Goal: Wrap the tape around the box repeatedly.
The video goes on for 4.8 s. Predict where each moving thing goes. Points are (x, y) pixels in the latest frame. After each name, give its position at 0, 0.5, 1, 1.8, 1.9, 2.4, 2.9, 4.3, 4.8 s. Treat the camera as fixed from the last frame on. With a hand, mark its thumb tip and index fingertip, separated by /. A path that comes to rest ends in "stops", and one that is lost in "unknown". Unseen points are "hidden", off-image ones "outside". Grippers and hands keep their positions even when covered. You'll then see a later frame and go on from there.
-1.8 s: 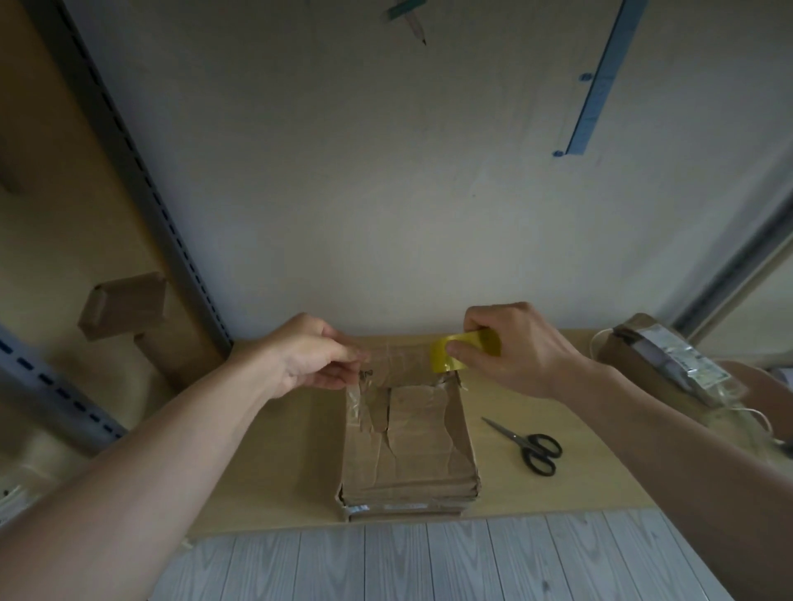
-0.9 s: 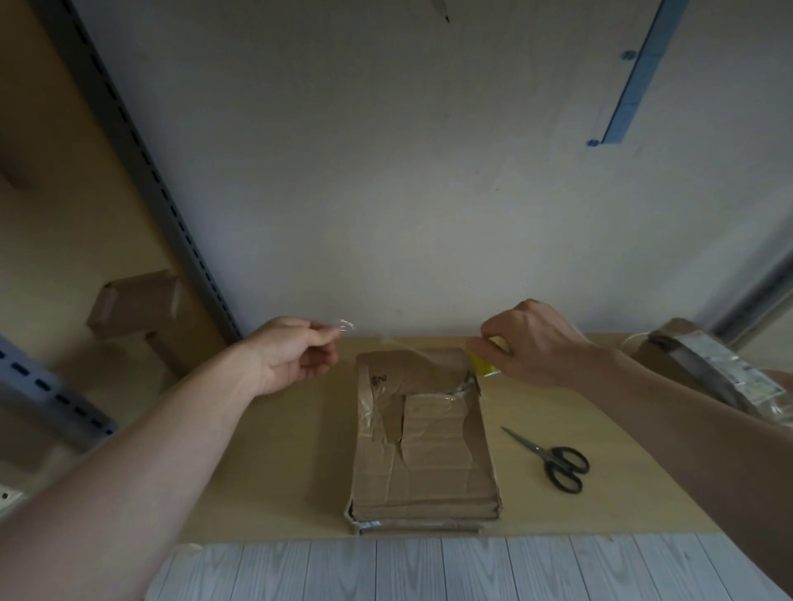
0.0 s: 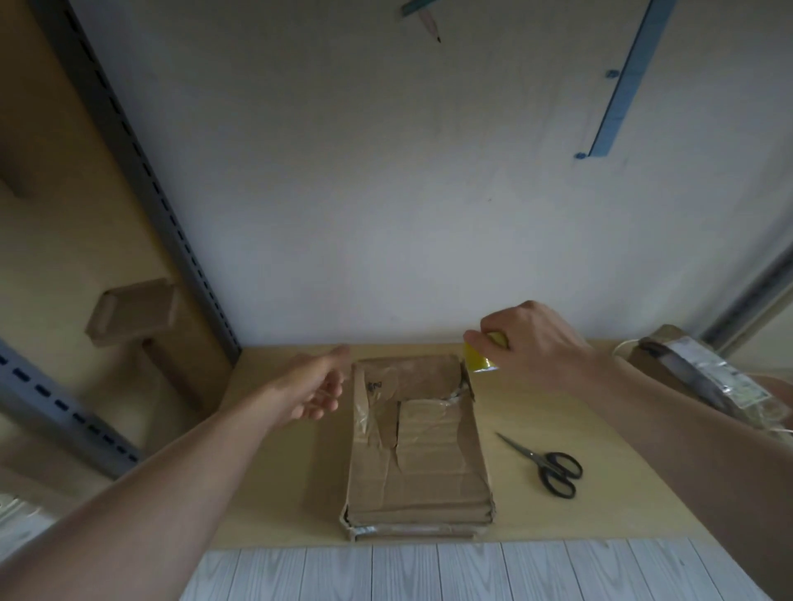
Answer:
yellow packing tape roll: (486, 352) (455, 332) (457, 333) (434, 359) (435, 357) (432, 355) (434, 355) (502, 352) (501, 368)
left hand: (349, 350)/(339, 384) (394, 338)/(360, 339) (402, 330)/(368, 318) (343, 376)/(315, 376) (348, 374)/(331, 375) (353, 394)/(365, 417) (325, 433)/(329, 426) (413, 405)/(382, 360) (415, 404)/(386, 362)
right hand: (466, 326)/(503, 350) (443, 307)/(488, 327) (444, 311)/(485, 339) (405, 348)/(433, 347) (406, 346)/(435, 344) (418, 339)/(450, 351) (416, 340)/(445, 353) (482, 345)/(517, 349) (479, 358)/(504, 367)

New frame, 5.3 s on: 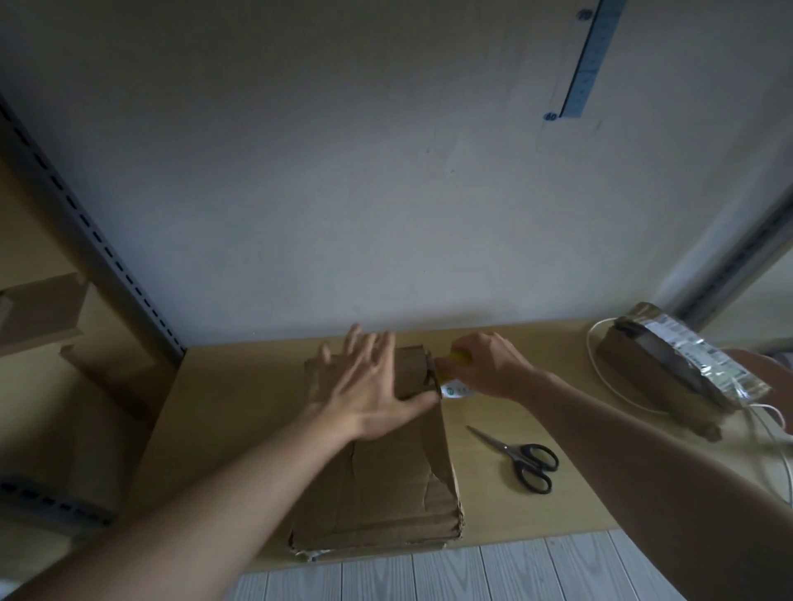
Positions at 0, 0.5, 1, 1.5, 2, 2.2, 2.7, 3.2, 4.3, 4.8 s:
brown cardboard box: (375, 456) (384, 454) (378, 455) (378, 456) (357, 454) (323, 449) (279, 447) (268, 449) (275, 446) (347, 453)
yellow packing tape roll: (456, 373) (472, 345) (499, 365) (488, 376) (442, 381) (412, 350) (362, 331) (370, 355) (352, 345) (385, 338)
left hand: (437, 395)/(388, 327) (435, 362)/(418, 353) (426, 360)/(407, 356) (429, 362)/(410, 354) (396, 350)/(385, 347) (328, 335)/(323, 336) (274, 329)/(272, 344) (243, 341)/(243, 361) (320, 356)/(294, 341) (304, 372)/(306, 373)
right hand: (435, 360)/(471, 371) (454, 328)/(482, 339) (478, 352)/(506, 363) (463, 361)/(495, 376) (422, 361)/(458, 375) (398, 321)/(424, 346) (358, 294)/(389, 313) (356, 336)/(386, 347) (350, 312)/(366, 334) (372, 300)/(405, 320)

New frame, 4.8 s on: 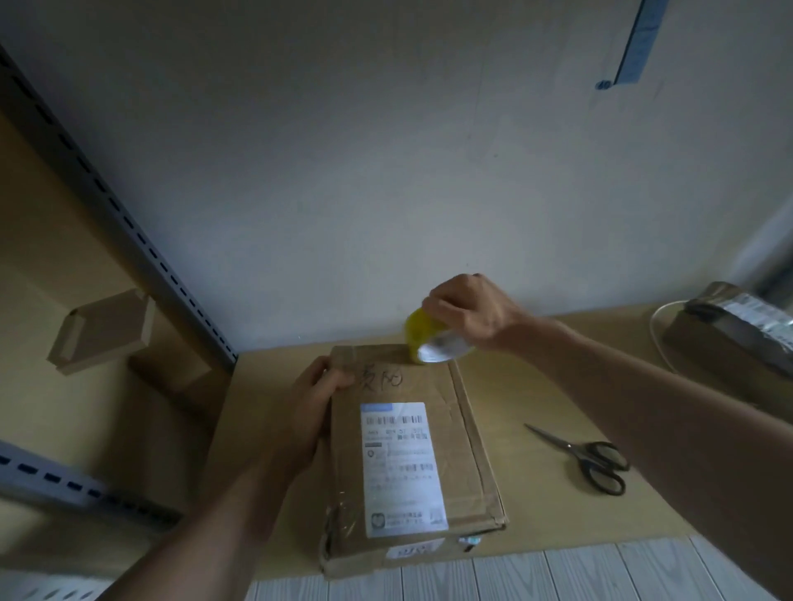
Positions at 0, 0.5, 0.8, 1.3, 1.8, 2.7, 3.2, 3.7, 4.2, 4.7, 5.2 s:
brown cardboard box: (406, 456) (387, 460) (383, 465) (384, 463) (390, 467) (387, 477) (372, 466) (402, 450) (378, 457) (356, 459) (350, 457)
yellow packing tape roll: (437, 336) (474, 352) (467, 359) (457, 373) (460, 372) (473, 394) (463, 377) (428, 318) (359, 325) (422, 333) (423, 363)
left hand: (357, 374)/(357, 375) (338, 391)/(345, 405) (332, 399)/(345, 411) (376, 385)/(360, 333) (447, 389)/(388, 352) (444, 375)/(414, 362) (319, 385)/(294, 410) (352, 356)/(342, 331) (363, 367)/(344, 342) (337, 376)/(319, 351) (333, 381)/(313, 352)
right hand: (421, 298)/(457, 317) (451, 331)/(490, 337) (450, 344)/(484, 349) (443, 357)/(477, 366) (446, 347)/(464, 369) (481, 363)/(456, 379) (475, 348)/(452, 360) (429, 286)/(439, 315) (340, 285)/(390, 309) (388, 312)/(429, 319) (395, 343)/(433, 351)

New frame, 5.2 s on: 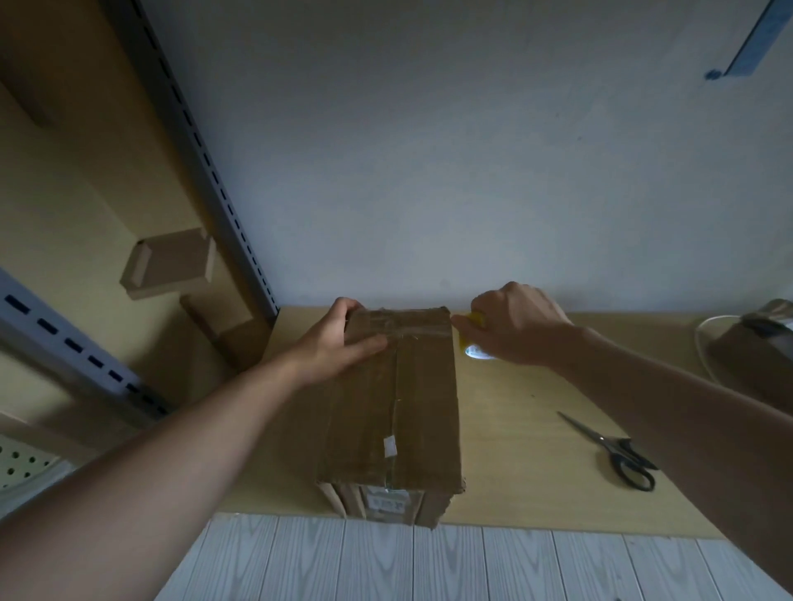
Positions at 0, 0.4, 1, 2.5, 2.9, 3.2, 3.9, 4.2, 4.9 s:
brown cardboard box: (395, 415) (400, 417) (439, 399) (394, 397) (380, 403) (382, 407) (360, 395) (360, 406) (422, 415)
yellow packing tape roll: (478, 336) (475, 342) (482, 295) (495, 366) (466, 365) (476, 367) (454, 330) (409, 302) (453, 309)
left hand: (390, 340)/(366, 311) (478, 350)/(408, 298) (449, 323)/(416, 306) (364, 354)/(375, 345) (448, 342)/(399, 288) (456, 358)/(407, 308) (394, 323)/(367, 301) (354, 341)/(340, 316) (389, 356)/(396, 318)
right hand: (453, 312)/(488, 326) (454, 320)/(490, 339) (493, 248)/(498, 291) (478, 343)/(512, 357) (457, 347)/(481, 358) (461, 340)/(488, 362) (466, 301)/(470, 332) (412, 279)/(426, 299) (456, 277)/(485, 297)

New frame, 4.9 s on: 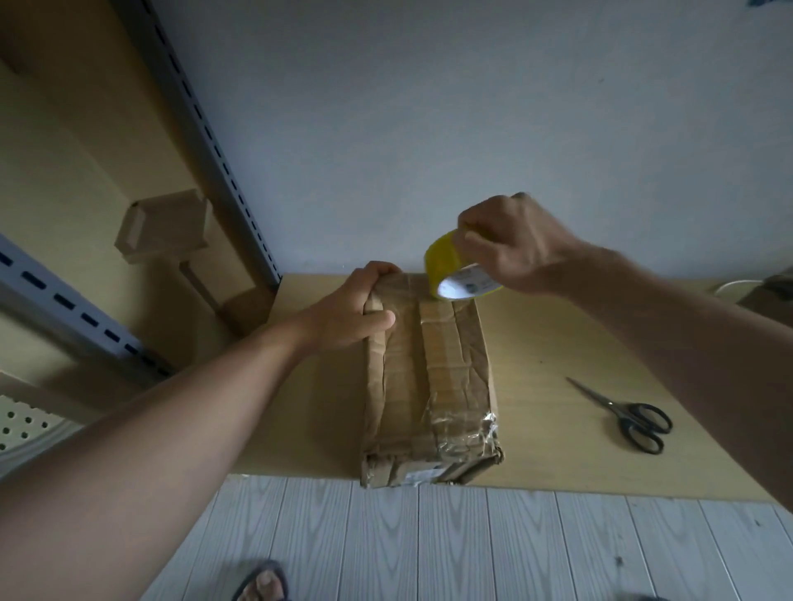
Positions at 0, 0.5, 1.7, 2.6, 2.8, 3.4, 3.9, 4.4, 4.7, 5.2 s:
brown cardboard box: (428, 378) (425, 376) (460, 368) (422, 372) (413, 374) (394, 375) (405, 382) (466, 366) (463, 365) (442, 362)
yellow packing tape roll: (461, 266) (516, 301) (515, 274) (543, 323) (530, 320) (484, 338) (489, 340) (504, 261) (508, 257) (546, 289)
left hand: (394, 318)/(401, 280) (397, 317)/(398, 277) (471, 303)/(425, 266) (382, 328)/(374, 298) (374, 334)/(376, 314) (382, 328)/(363, 274) (470, 333)/(404, 280) (467, 306)/(423, 255) (456, 308)/(448, 242) (420, 319)/(410, 262)
right hand: (465, 231)/(495, 253) (502, 281)/(533, 293) (536, 229)/(514, 265) (528, 302)/(562, 319) (513, 305)/(553, 318) (468, 320)/(506, 336) (475, 314)/(507, 340) (520, 214)/(526, 258) (510, 204)/(533, 249) (519, 257)/(559, 280)

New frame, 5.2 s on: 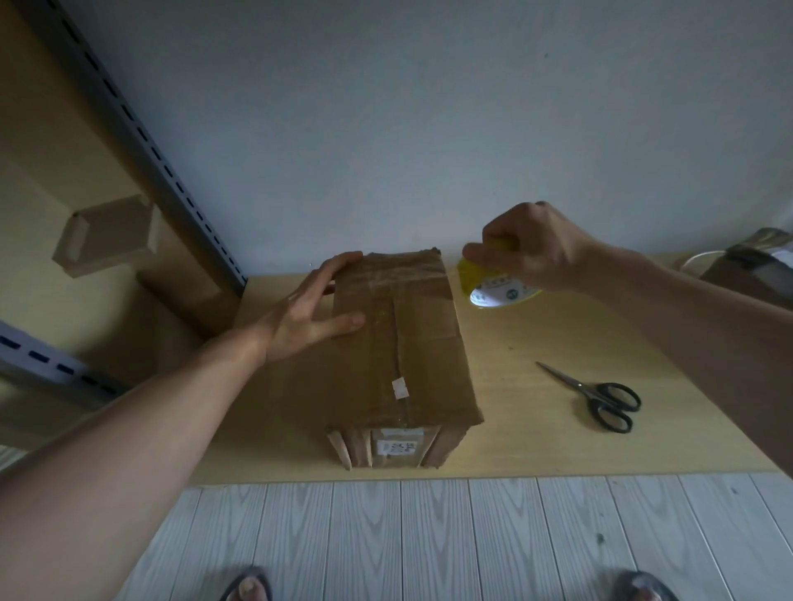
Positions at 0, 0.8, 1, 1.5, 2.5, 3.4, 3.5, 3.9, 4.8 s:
brown cardboard box: (399, 357) (391, 358) (400, 362) (451, 363) (421, 365) (418, 364) (419, 364) (421, 367) (444, 364)
yellow packing tape roll: (498, 275) (474, 304) (481, 307) (481, 263) (511, 293) (518, 323) (516, 328) (518, 336) (432, 266)
left hand: (370, 315)/(363, 257) (403, 308)/(355, 245) (480, 320)/(395, 237) (438, 321)/(395, 256) (396, 355)/(380, 270) (398, 356)/(382, 272) (426, 338)/(382, 262) (502, 349)/(427, 268) (468, 318)/(433, 262)
right hand: (470, 244)/(511, 265) (451, 291)/(490, 306) (454, 292)/(490, 309) (486, 216)/(474, 253) (482, 252)/(538, 266) (490, 307)/(525, 321) (486, 309)/(524, 326) (489, 308)/(524, 336) (422, 203)/(451, 253)

